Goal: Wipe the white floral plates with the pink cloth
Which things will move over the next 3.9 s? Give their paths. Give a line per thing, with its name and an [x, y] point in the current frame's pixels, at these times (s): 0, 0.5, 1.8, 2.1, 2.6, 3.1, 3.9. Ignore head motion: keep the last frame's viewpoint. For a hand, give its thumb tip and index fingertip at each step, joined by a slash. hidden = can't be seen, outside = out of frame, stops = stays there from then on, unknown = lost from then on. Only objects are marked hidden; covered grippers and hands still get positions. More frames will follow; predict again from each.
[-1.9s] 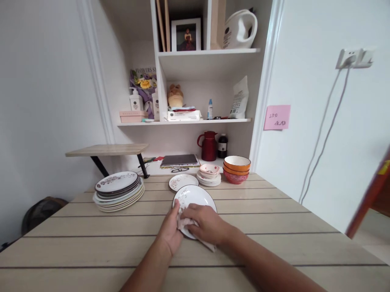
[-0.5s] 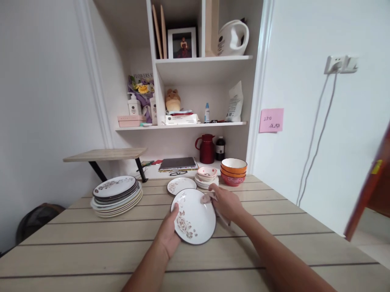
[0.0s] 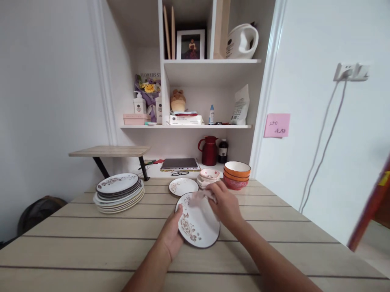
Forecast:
pink cloth: [201, 197] [191, 208] [195, 206] [188, 221] [189, 212] [208, 240] [199, 212]
left hand: [185, 204]/[191, 202] [178, 201]/[195, 200] stops
right hand: [211, 197]/[207, 192] [194, 216]/[189, 198] [204, 207]/[193, 201] [198, 222]/[184, 225] [197, 209]/[188, 212] [217, 233]/[209, 238] [213, 215]/[206, 213]

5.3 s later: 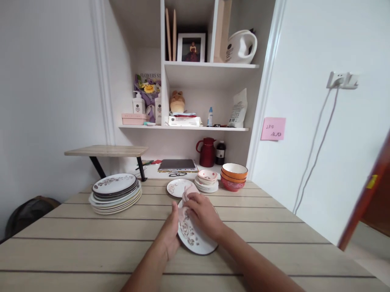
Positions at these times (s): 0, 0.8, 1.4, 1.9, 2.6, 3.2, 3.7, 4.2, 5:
pink cloth: [188, 196] [186, 240] [206, 221] [192, 236] [220, 244] [199, 215] [181, 206] [202, 237] [188, 200]
right hand: [190, 210]/[184, 208] [187, 243]/[179, 232] [212, 224]/[207, 218] [188, 227]/[182, 221] [210, 245]/[207, 235] [197, 201]/[195, 198] [181, 218]/[180, 211] [209, 256]/[206, 245] [194, 211]/[186, 208]

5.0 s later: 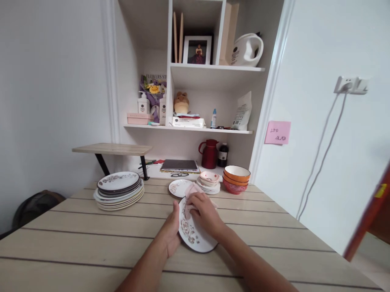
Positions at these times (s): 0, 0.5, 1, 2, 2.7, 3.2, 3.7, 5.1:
pink cloth: [190, 200] [201, 235] [197, 211] [193, 205] [211, 220] [189, 202] [199, 220] [186, 204]
right hand: [196, 211]/[188, 208] [212, 242]/[201, 238] [202, 206]/[199, 204] [198, 208]/[191, 204] [219, 227]/[210, 223] [192, 212]/[187, 198] [209, 227]/[196, 223] [195, 212]/[182, 206]

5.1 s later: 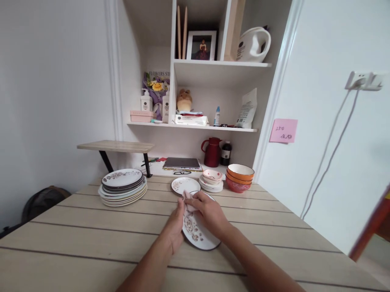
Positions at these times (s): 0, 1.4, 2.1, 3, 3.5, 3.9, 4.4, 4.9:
white floral plate with dark rim: [201, 222] [198, 220] [204, 225] [196, 215] [193, 214] [195, 214] [195, 214] [199, 216]
pink cloth: [189, 201] [215, 236] [207, 207] [207, 196] [211, 236] [204, 209] [196, 217] [202, 200]
left hand: [183, 198]/[196, 199] [181, 198]/[195, 202] [186, 199]/[197, 204] [181, 199]/[188, 200] [179, 198]/[189, 199] [177, 198]/[190, 200] [177, 198]/[192, 199] [180, 197]/[193, 199]
right hand: [198, 210]/[185, 203] [209, 230]/[203, 226] [204, 200]/[203, 196] [208, 201]/[203, 194] [203, 230]/[197, 228] [200, 205]/[198, 200] [201, 230]/[187, 216] [200, 203]/[198, 193]

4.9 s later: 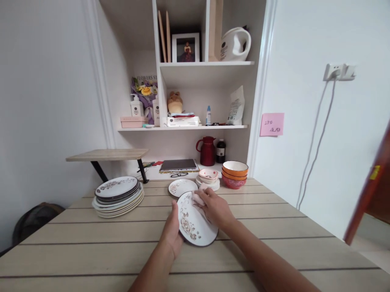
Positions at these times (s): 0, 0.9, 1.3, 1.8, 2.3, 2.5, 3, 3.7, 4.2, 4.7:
white floral plate with dark rim: [197, 218] [199, 225] [201, 226] [198, 225] [203, 227] [203, 228] [200, 223] [199, 226] [203, 228] [198, 223]
pink cloth: [199, 201] [188, 204] [214, 228] [205, 240] [202, 207] [216, 222] [195, 243] [200, 236] [204, 211] [220, 256]
right hand: [198, 205]/[195, 195] [194, 210]/[186, 203] [211, 219]/[208, 213] [202, 240]/[195, 228] [205, 203]/[202, 198] [214, 215]/[210, 209] [193, 236]/[186, 226] [198, 229]/[191, 224] [207, 205]/[202, 200] [209, 248]/[203, 239]

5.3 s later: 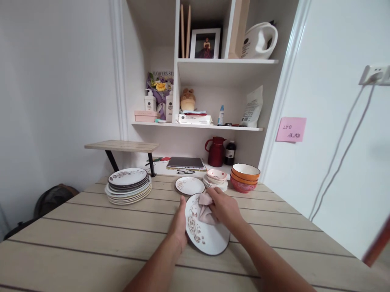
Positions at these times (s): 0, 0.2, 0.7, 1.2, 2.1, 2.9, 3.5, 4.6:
pink cloth: [206, 208] [220, 229] [192, 227] [223, 239] [215, 232] [205, 218] [197, 223] [198, 233]
left hand: [186, 197]/[202, 202] [185, 198]/[200, 203] [186, 196]/[201, 204] [191, 199]/[205, 206] [194, 201]/[203, 206] [194, 200]/[202, 203] [191, 199]/[201, 204] [189, 199]/[199, 203]
right hand: [213, 203]/[208, 198] [219, 217]/[216, 213] [198, 218]/[190, 212] [217, 224]/[215, 221] [215, 218]/[212, 215] [209, 208]/[206, 205] [203, 235]/[191, 204] [201, 232]/[196, 218]

